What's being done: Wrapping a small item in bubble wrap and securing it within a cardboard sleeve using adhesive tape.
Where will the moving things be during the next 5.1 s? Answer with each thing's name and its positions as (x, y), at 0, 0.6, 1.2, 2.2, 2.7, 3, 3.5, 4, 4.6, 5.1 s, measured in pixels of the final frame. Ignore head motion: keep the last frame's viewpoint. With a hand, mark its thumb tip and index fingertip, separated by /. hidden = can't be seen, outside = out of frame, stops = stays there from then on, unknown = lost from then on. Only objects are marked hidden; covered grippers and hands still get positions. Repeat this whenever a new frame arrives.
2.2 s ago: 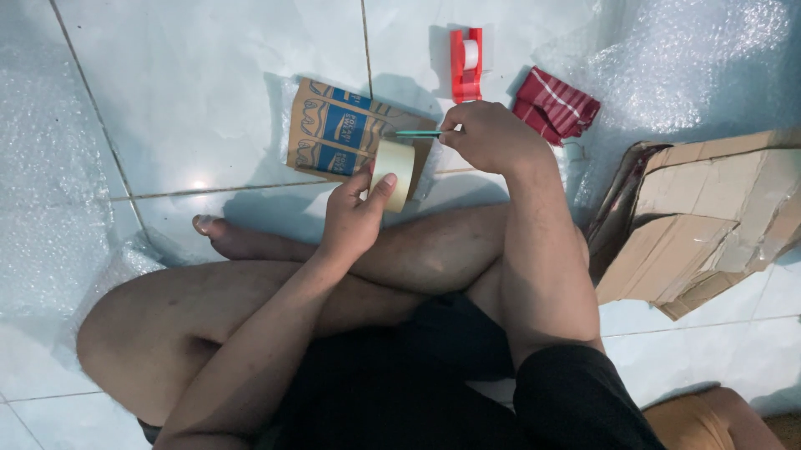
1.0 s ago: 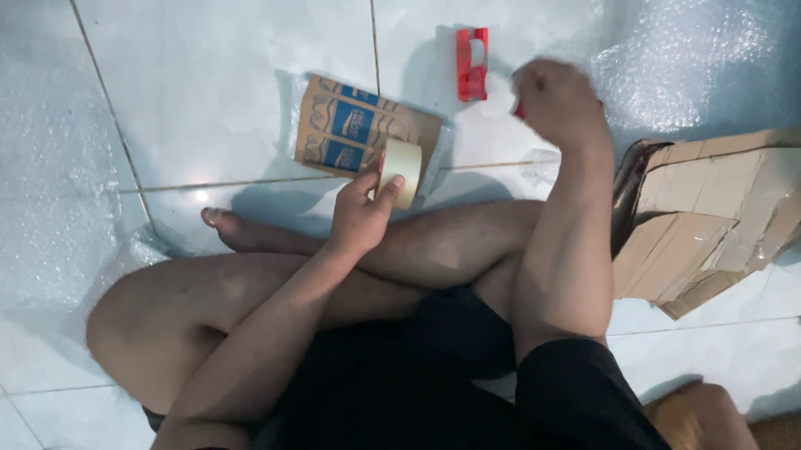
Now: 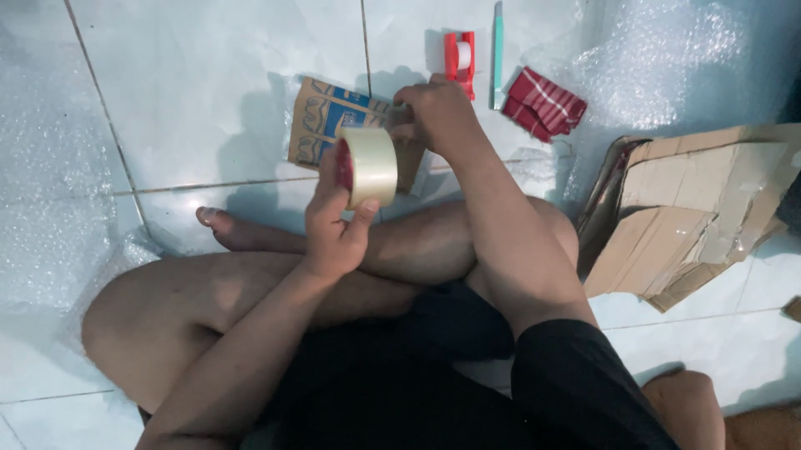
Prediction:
roll of clear packing tape: (365, 167) (391, 173) (395, 176) (428, 117) (433, 112) (435, 116) (447, 99) (422, 206) (396, 215) (409, 218)
blue-printed cardboard sleeve package: (358, 135) (358, 135) (358, 135) (363, 142) (367, 146) (369, 149) (370, 131) (382, 141) (378, 171) (365, 180)
left hand: (378, 204)/(370, 177) (400, 221)/(386, 205) (415, 215)/(400, 200) (325, 174)/(336, 124) (340, 186)/(301, 105) (344, 177)/(309, 130) (324, 145)/(301, 116) (324, 144)/(324, 130) (334, 173)/(314, 160) (342, 193)/(338, 151)
right hand: (402, 135)/(401, 104) (420, 91)/(395, 86) (404, 146)/(403, 137) (458, 66)/(453, 77) (464, 61)/(458, 72) (465, 58)/(458, 70) (489, 44)/(478, 56) (416, 153)/(411, 160) (384, 168)/(388, 173) (395, 173)/(401, 177)

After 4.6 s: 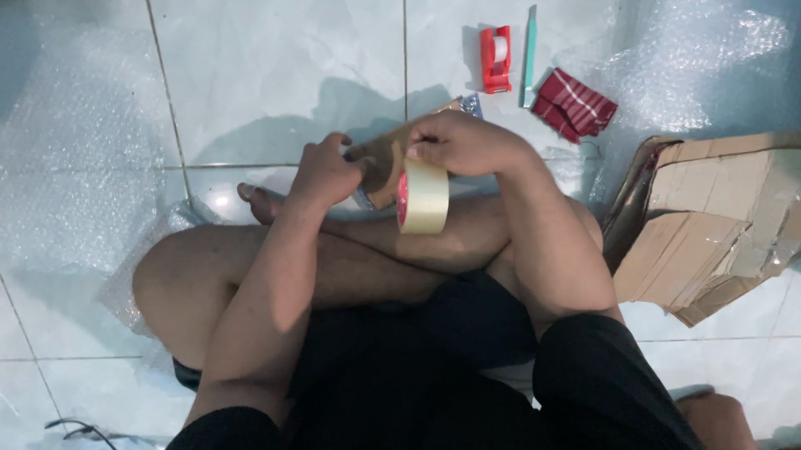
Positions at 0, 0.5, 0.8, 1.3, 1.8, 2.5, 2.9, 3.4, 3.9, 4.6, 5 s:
roll of clear packing tape: (423, 196) (435, 199) (426, 223) (415, 220) (414, 221) (427, 260) (422, 252) (403, 192) (419, 149) (395, 173) (388, 226)
blue-printed cardboard sleeve package: (411, 150) (398, 157) (390, 177) (382, 169) (382, 169) (382, 169) (382, 169) (382, 169) (409, 180) (417, 156) (398, 146)
left hand: (364, 158)/(345, 146) (370, 178)/(369, 138) (375, 198)/(387, 163) (426, 225)/(411, 210) (421, 207)/(418, 219) (437, 241)/(441, 270) (444, 244)/(427, 263) (423, 226)/(420, 200) (380, 184)/(363, 164) (381, 174)/(341, 155) (350, 150)/(340, 142)
right hand: (414, 149)/(418, 156) (425, 154)/(430, 160) (406, 189)/(411, 192) (402, 179)/(406, 182) (404, 174)/(407, 177) (406, 181)/(411, 186) (408, 168)/(413, 172) (426, 186)/(421, 175) (434, 182)/(426, 171) (427, 190)/(424, 181) (386, 220)/(394, 219)

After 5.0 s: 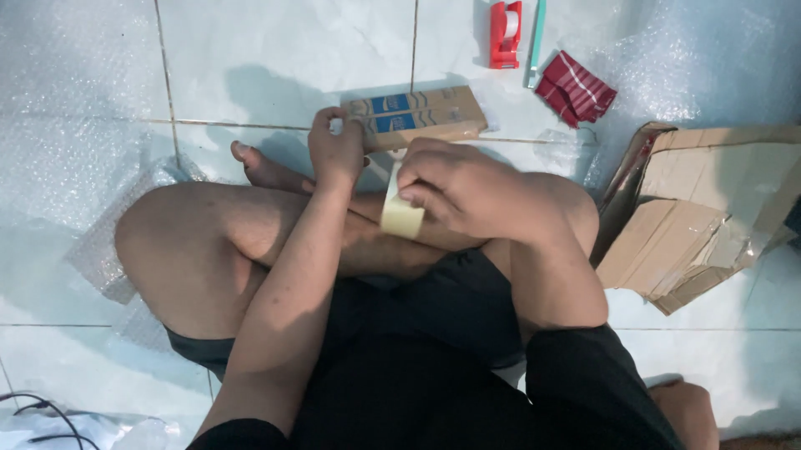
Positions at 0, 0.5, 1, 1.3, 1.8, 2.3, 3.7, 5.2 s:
roll of clear packing tape: (404, 201) (372, 193) (373, 189) (384, 176) (383, 153) (370, 152) (380, 152) (394, 161)
blue-printed cardboard sleeve package: (414, 119) (411, 110) (404, 110) (406, 108) (409, 105) (409, 103) (406, 106) (426, 133)
left hand: (352, 123)/(341, 114) (359, 121)/(349, 115) (357, 108)/(347, 110) (354, 110)/(352, 114) (361, 147)/(368, 114) (360, 130)/(360, 107) (360, 138)/(372, 113) (373, 147)/(390, 131)
right hand: (403, 195)/(409, 195) (369, 187)/(379, 189) (382, 189)/(386, 195) (379, 149)/(381, 158) (389, 133)/(382, 132) (384, 124)/(387, 135) (396, 136)/(392, 134) (417, 100)/(412, 93)

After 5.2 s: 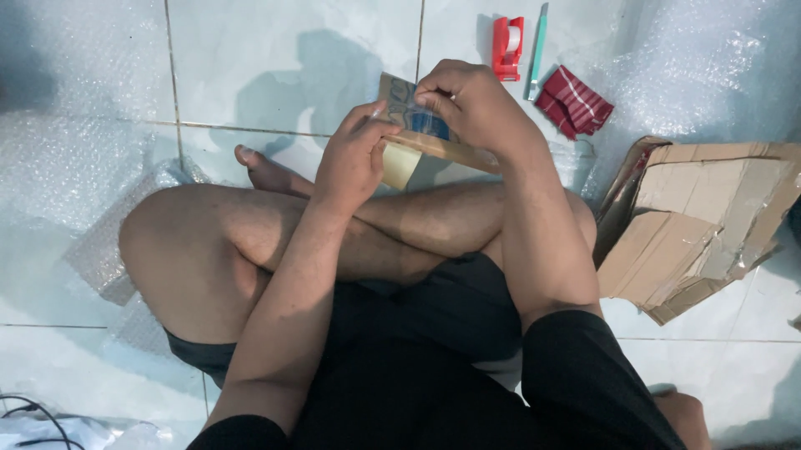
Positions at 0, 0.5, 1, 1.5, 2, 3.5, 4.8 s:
roll of clear packing tape: (399, 161) (398, 162) (398, 164) (401, 173) (408, 179) (410, 148) (365, 199)
blue-printed cardboard sleeve package: (434, 129) (435, 127) (431, 127) (436, 135) (438, 139) (420, 96) (328, 67)
left hand: (378, 147)/(395, 132) (378, 147)/(394, 131) (379, 143)/(393, 129) (385, 150)/(398, 134) (399, 152)/(404, 145) (358, 111)/(360, 107) (210, 63)/(231, 58)
right hand: (423, 102)/(419, 95) (415, 100)/(412, 95) (413, 102)/(419, 57) (410, 119)/(416, 92) (400, 121)/(415, 106) (427, 152)/(430, 128) (376, 225)/(378, 212)

